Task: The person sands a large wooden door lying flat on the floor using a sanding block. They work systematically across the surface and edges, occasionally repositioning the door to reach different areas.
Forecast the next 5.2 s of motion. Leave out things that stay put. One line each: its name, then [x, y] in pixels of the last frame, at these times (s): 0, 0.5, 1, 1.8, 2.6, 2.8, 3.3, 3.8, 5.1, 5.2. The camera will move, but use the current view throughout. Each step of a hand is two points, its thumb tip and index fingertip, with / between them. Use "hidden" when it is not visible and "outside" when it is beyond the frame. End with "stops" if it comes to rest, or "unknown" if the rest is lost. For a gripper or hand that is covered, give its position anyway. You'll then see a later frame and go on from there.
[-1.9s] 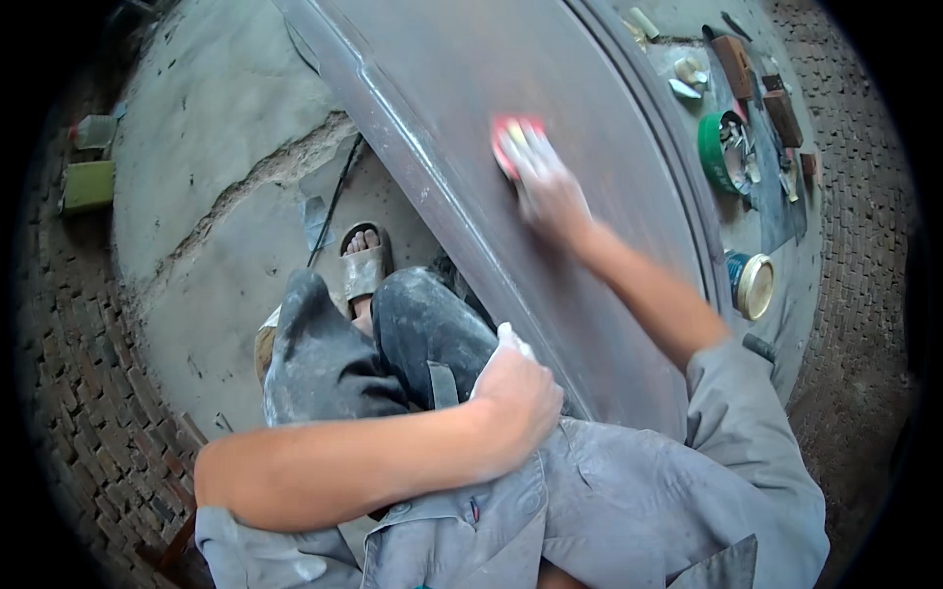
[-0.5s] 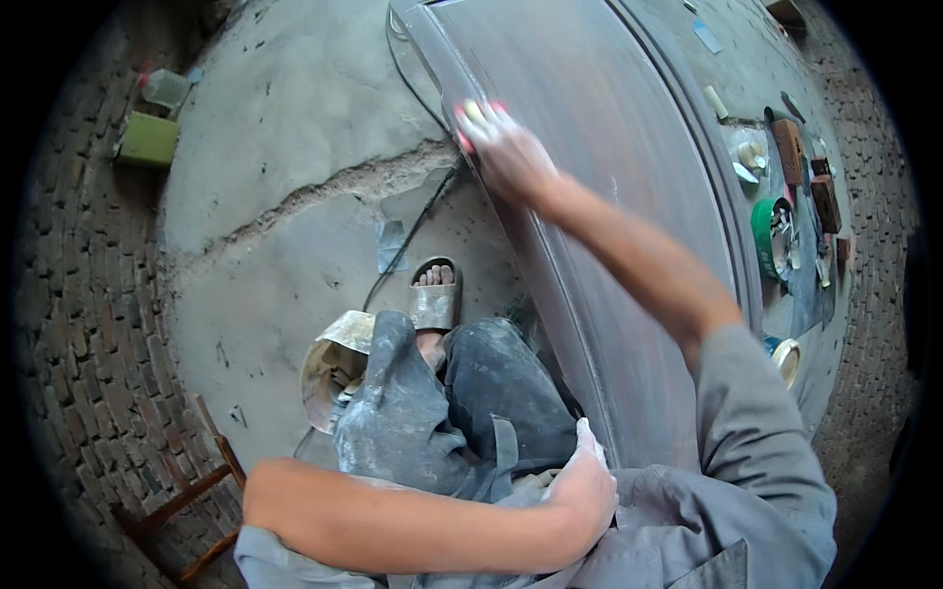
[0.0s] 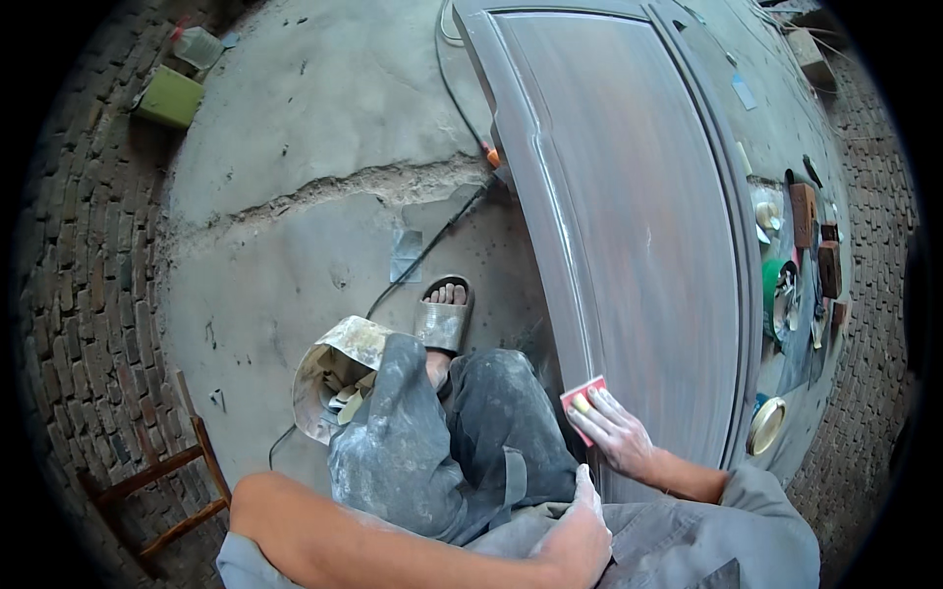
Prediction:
red and white sandpaper block: [585, 406] outside [597, 489] [585, 501] [591, 489] [567, 406] [598, 563] [591, 560] [611, 503] [601, 551]
left hand: [578, 539]/[581, 505] [561, 486]/[550, 451] [567, 474]/[577, 422] [619, 314]/[651, 284] [610, 310]/[642, 279] [608, 302]/[639, 273] [604, 285]/[633, 258] [602, 275]/[625, 241] [709, 350]/[733, 327] [708, 349]/[731, 325]
right hand: [593, 435]/[573, 410] [461, 7]/[469, 7] [594, 508]/[592, 486] [576, 520]/[581, 500] [582, 510]/[583, 494] [540, 420]/[566, 399] [589, 563]/[592, 554] [583, 550]/[595, 546] [592, 508]/[615, 500] [602, 550]/[602, 542]

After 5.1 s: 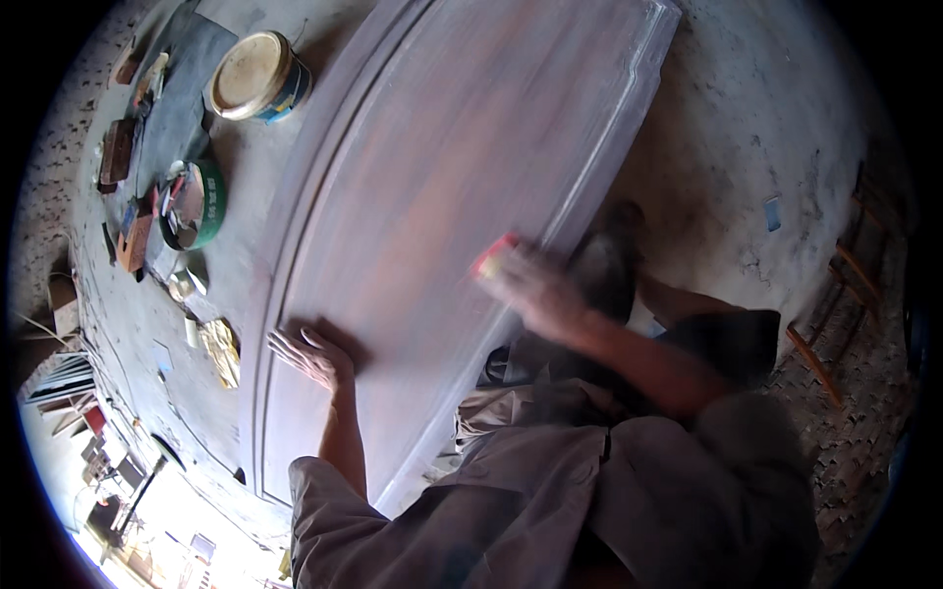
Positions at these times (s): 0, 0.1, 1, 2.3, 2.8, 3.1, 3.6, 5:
red and white sandpaper block: [498, 262] [580, 138] [533, 149] [429, 204] [460, 69] [374, 246] [367, 172] [379, 231]
left hand: [306, 330]/[273, 330] [307, 326]/[274, 327] [255, 271]/[239, 263] [259, 277]/[251, 269] stops
right hand: [518, 287]/[491, 270] [576, 153]/[567, 141] [547, 191]/[521, 159] [452, 233]/[412, 217] [457, 127]/[435, 98] [393, 279]/[363, 268] [389, 201]/[361, 187] [408, 256]/[372, 247]

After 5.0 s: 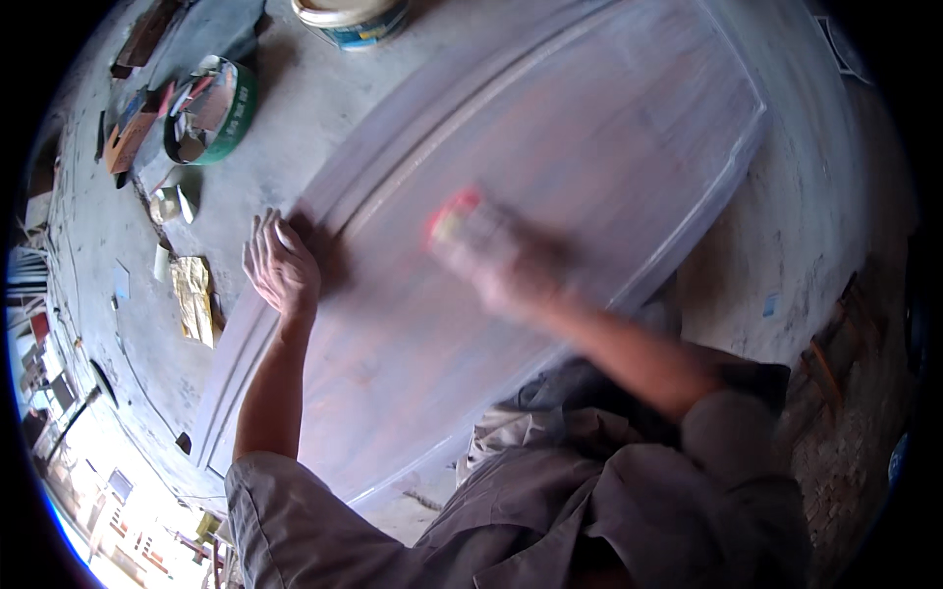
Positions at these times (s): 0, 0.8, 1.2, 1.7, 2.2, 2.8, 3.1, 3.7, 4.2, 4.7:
red and white sandpaper block: [455, 218] [624, 276] [665, 248] [698, 196] [750, 135] [751, 119] [753, 128] [701, 181] [710, 124] [729, 75]
left hand: [283, 225]/[276, 212] [267, 219]/[258, 211] [282, 172]/[273, 171] [390, 68]/[369, 87] [390, 68]/[369, 84] [367, 78]/[349, 99] [373, 79]/[355, 97] [377, 74]/[356, 94] [383, 72]/[362, 90] [398, 69]/[383, 93]
right hand: [479, 256]/[444, 234] [606, 311]/[619, 276] [647, 283]/[659, 248] [695, 236]/[698, 190] [741, 161]/[743, 128] [746, 137]/[745, 111] [739, 145]/[742, 120] [700, 201]/[695, 175] [698, 147]/[695, 119] [710, 75]/[713, 56]

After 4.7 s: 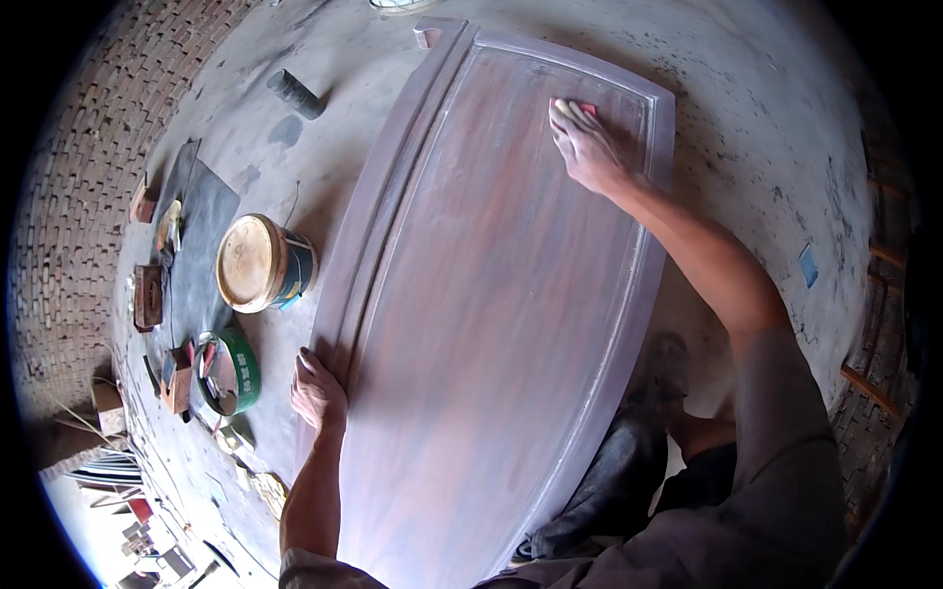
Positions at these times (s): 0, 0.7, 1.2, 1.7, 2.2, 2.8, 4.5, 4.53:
red and white sandpaper block: [575, 113] [466, 226] [479, 104] [498, 63] [543, 85] [553, 72] [572, 78] [610, 84]
left hand: [304, 350]/[312, 363] [303, 362]/[309, 370] [309, 355]/[316, 365] [310, 358]/[319, 369] [294, 372]/[303, 382] [285, 381]/[296, 393] [290, 374]/[299, 385] [292, 372]/[301, 383]
right hand: [557, 135]/[545, 109] [483, 260]/[451, 244] [465, 135]/[464, 125] [483, 92]/[480, 86] [572, 110]/[555, 80] [559, 102]/[539, 72] [572, 99]/[554, 73] [598, 105]/[580, 79]

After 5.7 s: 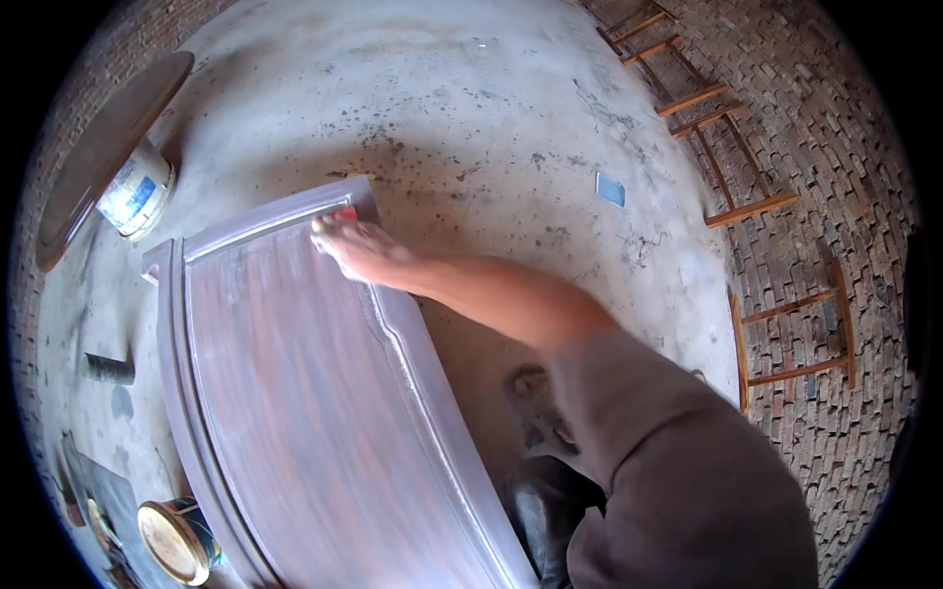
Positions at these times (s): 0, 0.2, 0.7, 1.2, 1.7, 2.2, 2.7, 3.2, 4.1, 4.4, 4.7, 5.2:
red and white sandpaper block: [336, 222] [367, 290] [344, 289] [344, 204] [304, 265] [276, 306] [300, 471] [310, 546] [338, 488] [295, 314] [354, 548] [286, 408]
left hand: outside/[251, 580] [270, 572]/[265, 565] [272, 576]/[262, 573] [268, 579]/[282, 581] [271, 586]/[284, 588] outside [273, 588]/outside [274, 584]/[285, 585] outside outside outside outside
right hand: [356, 262]/[334, 241] [380, 302]/[360, 282] [349, 311]/[334, 304] [341, 252]/[319, 246] [317, 298]/[288, 290] [290, 321]/[270, 317] [317, 477]/[302, 475] [332, 558]/[308, 548] [361, 498]/[325, 487] [327, 353]/[293, 349] [398, 559]/[360, 564] [306, 406]/[280, 415]

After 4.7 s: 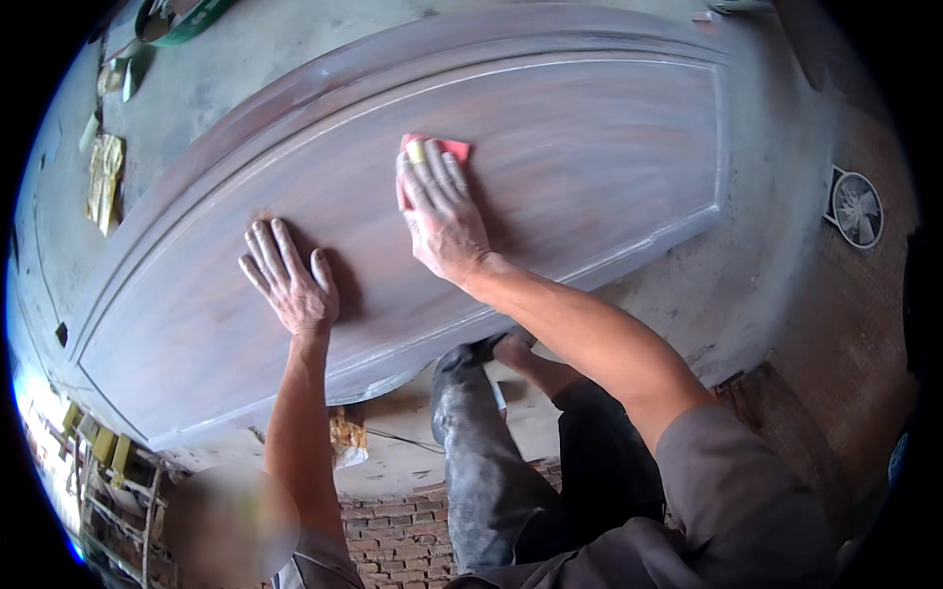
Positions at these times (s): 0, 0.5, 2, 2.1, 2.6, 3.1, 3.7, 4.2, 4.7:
red and white sandpaper block: [433, 156] [607, 112] [708, 127] [713, 207] [716, 78] [710, 58] [710, 42] [705, 21] [709, 123]
left hand: [316, 252]/[276, 222] [316, 240]/[270, 225] [380, 159]/[320, 178] [378, 166]/[318, 185] [378, 161]/[318, 179] [386, 165]/[327, 182] [393, 169]/[333, 184] unknown
right hand: [421, 207]/[412, 165] [607, 133]/[602, 104] [708, 135]/[699, 134] [707, 192]/[698, 189] [717, 79]/[705, 78] [708, 51]/[700, 48] [704, 28]/[690, 26] [699, 19]/[685, 17] [706, 100]/[693, 101]

